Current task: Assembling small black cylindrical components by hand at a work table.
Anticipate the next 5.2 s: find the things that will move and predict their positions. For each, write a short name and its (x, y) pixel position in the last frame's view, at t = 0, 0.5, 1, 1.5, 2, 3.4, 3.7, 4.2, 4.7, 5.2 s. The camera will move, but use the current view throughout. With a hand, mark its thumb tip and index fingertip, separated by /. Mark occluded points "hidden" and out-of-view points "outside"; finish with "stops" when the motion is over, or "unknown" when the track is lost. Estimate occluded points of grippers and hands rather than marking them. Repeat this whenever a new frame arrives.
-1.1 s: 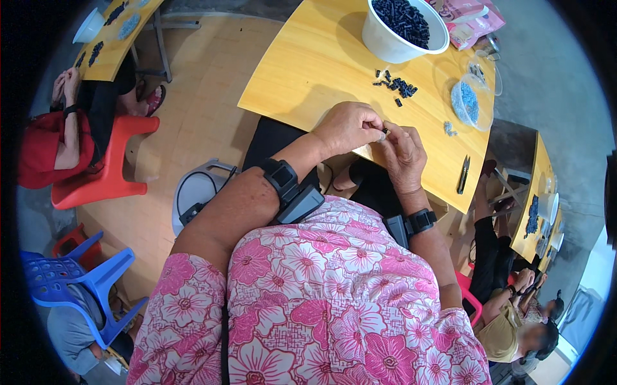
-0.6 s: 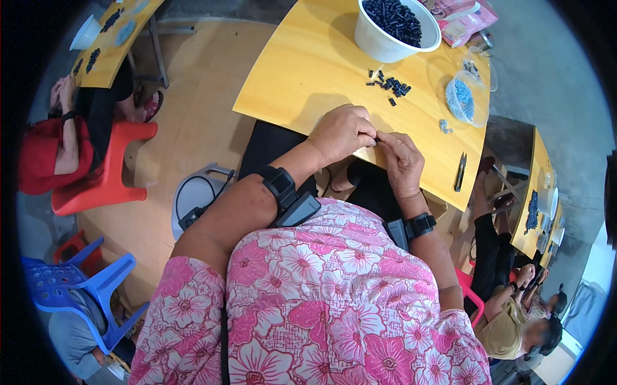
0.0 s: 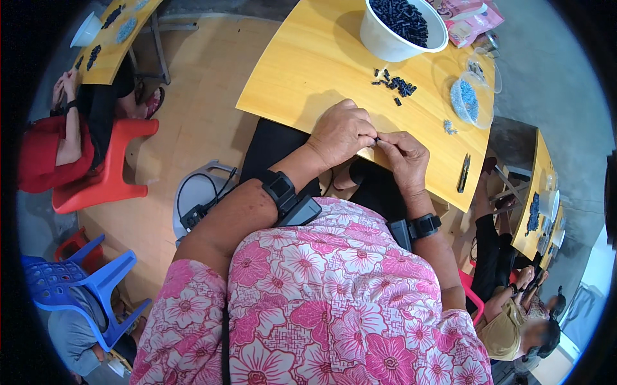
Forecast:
small black cylindrical component: (397, 101) (397, 101) (397, 101) (397, 101) (397, 101) (397, 101) (397, 101) (397, 101) (393, 113) (386, 124)
left hand: (371, 140)/(370, 138) (371, 141)/(370, 137) (375, 135)/(370, 111) (370, 138)/(367, 121) (371, 141)/(367, 136) (364, 137)/(362, 137) (364, 142)/(361, 141) (364, 141)/(364, 141) (366, 139)/(365, 139) (370, 132)/(367, 129)
right hand: (382, 143)/(380, 136) (377, 100)/(368, 87) (337, 114)/(341, 92) (330, 124)/(338, 95) (372, 98)/(361, 93) (442, 218)/(450, 210) (445, 188)/(448, 181) (399, 108)/(402, 103) (396, 117)/(398, 115) (387, 129)/(386, 126)

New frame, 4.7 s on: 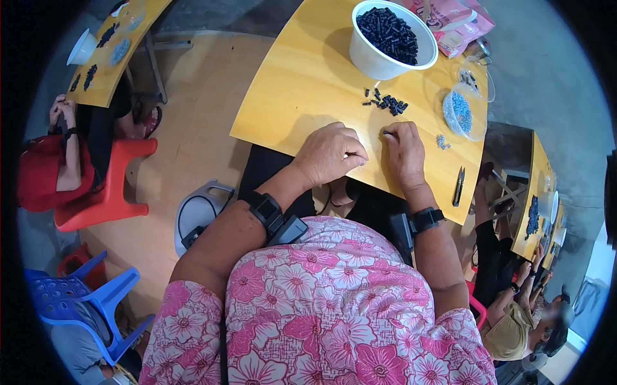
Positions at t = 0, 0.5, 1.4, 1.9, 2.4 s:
small black cylindrical component: (386, 133) (379, 145) (368, 151) stops
right hand: (390, 136)/(391, 133) (381, 149)/(379, 145) (375, 154)/(371, 149) (377, 144)/(373, 138) (373, 112)/(371, 107)

